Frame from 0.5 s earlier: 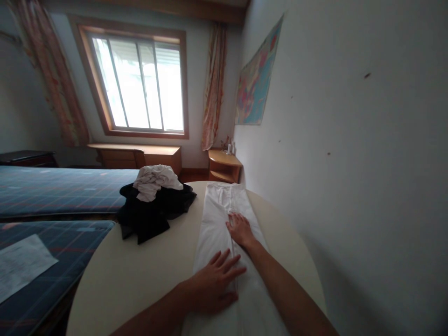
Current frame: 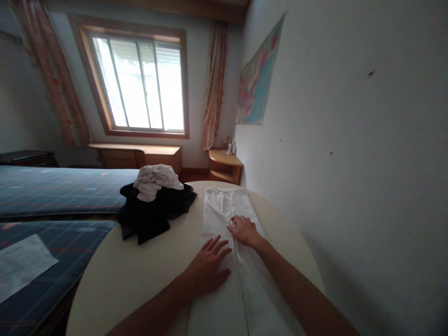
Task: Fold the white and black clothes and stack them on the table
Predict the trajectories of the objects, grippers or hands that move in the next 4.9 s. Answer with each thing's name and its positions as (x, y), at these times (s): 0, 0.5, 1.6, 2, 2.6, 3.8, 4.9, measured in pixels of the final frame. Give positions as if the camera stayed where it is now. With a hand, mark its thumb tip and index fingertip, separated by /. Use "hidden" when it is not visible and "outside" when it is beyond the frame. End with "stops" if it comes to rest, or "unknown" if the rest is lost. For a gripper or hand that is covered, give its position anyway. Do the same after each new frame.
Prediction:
white button-up garment: (233, 259) (231, 250) (229, 240) (227, 236) (232, 245) stops
left hand: (227, 272)/(233, 252) (227, 275)/(233, 249) (227, 279)/(233, 250) (227, 279)/(233, 249) (228, 276)/(233, 249) (221, 268)/(223, 245) (223, 274)/(226, 251)
right hand: (229, 227)/(232, 221) (220, 201)/(222, 202) (220, 194)/(219, 190) unknown

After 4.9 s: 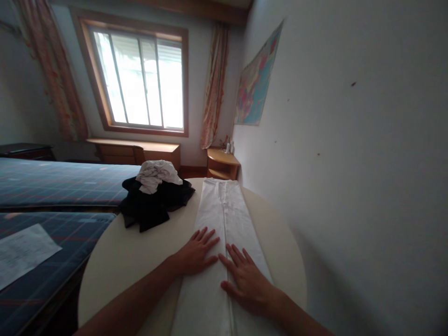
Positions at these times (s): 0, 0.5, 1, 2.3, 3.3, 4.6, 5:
white button-up garment: (225, 231) (223, 226) (224, 228) (225, 222) (223, 224) (223, 227) (222, 222)
left hand: (217, 258)/(221, 239) (213, 252)/(219, 239) (206, 333)/(211, 305) (190, 292)/(203, 280) (178, 295)/(207, 298) unknown
right hand: (222, 284)/(219, 254) (217, 274)/(215, 248) (226, 331)/(219, 305) (229, 283)/(223, 282) (257, 304)/(241, 303) (240, 217)/(236, 213) (227, 239)/(223, 231)

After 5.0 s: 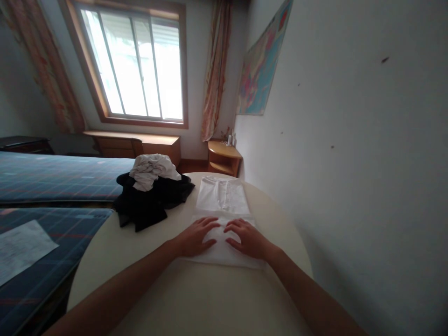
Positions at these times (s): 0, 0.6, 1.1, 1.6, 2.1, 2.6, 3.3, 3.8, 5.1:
white button-up garment: (223, 222) (222, 248) (222, 273) (221, 271) (221, 270) (223, 260) (223, 238) (222, 243) (223, 280)
left hand: (214, 240)/(221, 224) outside/(220, 277) (206, 313)/(221, 282) (200, 294)/(213, 267) (196, 274)/(202, 267) (205, 246)/(208, 243) (211, 189)/(212, 186) (206, 204)/(209, 196) (195, 229)/(200, 217)
right hand: (229, 241)/(224, 232) outside/(210, 285) (229, 324)/(217, 279) (234, 305)/(227, 272) (248, 275)/(249, 273) (246, 245)/(247, 248) (241, 190)/(239, 188) (237, 203)/(238, 199) (254, 236)/(255, 233)

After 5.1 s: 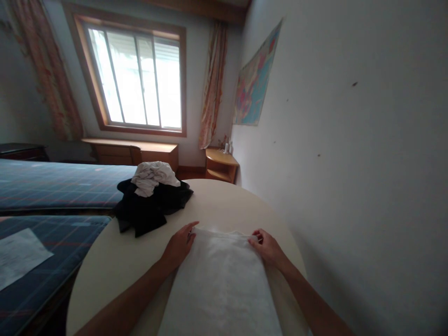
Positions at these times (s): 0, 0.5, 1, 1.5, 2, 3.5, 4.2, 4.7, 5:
white button-up garment: (221, 284) (221, 281) (220, 283) (219, 279) (220, 259) stops
left hand: (193, 234)/(198, 222) (193, 226)/(196, 218) (197, 236)/(201, 220) (210, 246)/(213, 231) (219, 231)/(219, 218) (216, 240)/(214, 225) (207, 221)/(205, 210) (204, 218)/(201, 211) (202, 218)/(201, 211)
right hand: (250, 239)/(252, 237) (252, 229)/(251, 230) (245, 232)/(243, 224) (218, 252)/(220, 234) (220, 223)/(220, 216) (232, 224)/(234, 215) (231, 223)/(234, 217) (236, 217)/(235, 211) (239, 218)/(237, 216)

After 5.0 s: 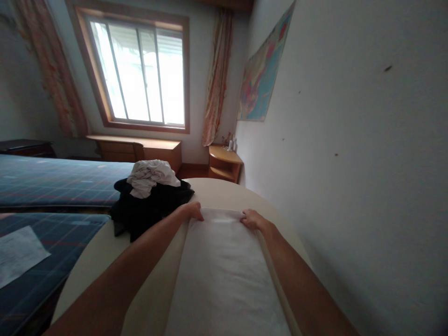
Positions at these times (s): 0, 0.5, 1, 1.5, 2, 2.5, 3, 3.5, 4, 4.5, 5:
white button-up garment: (225, 267) (223, 257) (224, 264) (223, 282) (221, 279) (223, 283) (219, 276) (219, 277) (217, 276) (224, 279) (237, 254)
left hand: (203, 220)/(202, 212) (202, 206)/(202, 203) (199, 217)/(200, 210) (184, 271)/(192, 263) (174, 293)/(191, 285) (191, 293)/(192, 294) (215, 251)/(216, 234) (215, 258)/(216, 239) (206, 249)/(202, 232) (203, 249)/(207, 237) (203, 238)/(202, 224)
right hand: (242, 221)/(241, 219) (246, 210)/(244, 208) (255, 222)/(255, 221) (265, 271)/(259, 267) (270, 308)/(259, 297) (261, 310)/(257, 301) (219, 249)/(221, 235) unknown

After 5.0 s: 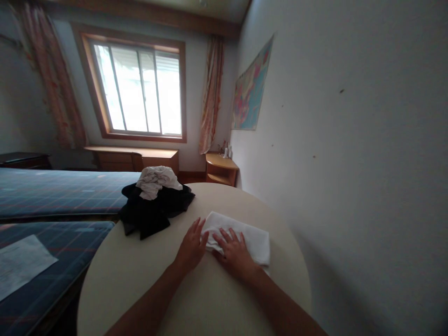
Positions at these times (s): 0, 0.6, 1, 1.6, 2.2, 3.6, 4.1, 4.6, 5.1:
white button-up garment: (237, 239) (261, 214) (263, 210) stops
off-white long-sleeved garment: (158, 180) (158, 180) (158, 180) (158, 180) (158, 180) (203, 230) (221, 229) (212, 227) (213, 231)
left hand: (206, 232)/(205, 220) (218, 257)/(218, 242) (218, 257)/(218, 242) (218, 257)/(217, 241) (216, 247)/(217, 236) (216, 239)/(219, 227) (215, 244)/(218, 230) (182, 212)/(184, 210) (196, 226)/(199, 227)
right hand: (213, 250)/(213, 235) (240, 208)/(245, 203) (242, 203)/(249, 200) (243, 215)/(249, 207) (235, 218)/(234, 211) (219, 240)/(218, 221) (241, 214)/(240, 211) (243, 218)/(242, 213) (235, 224)/(233, 227)

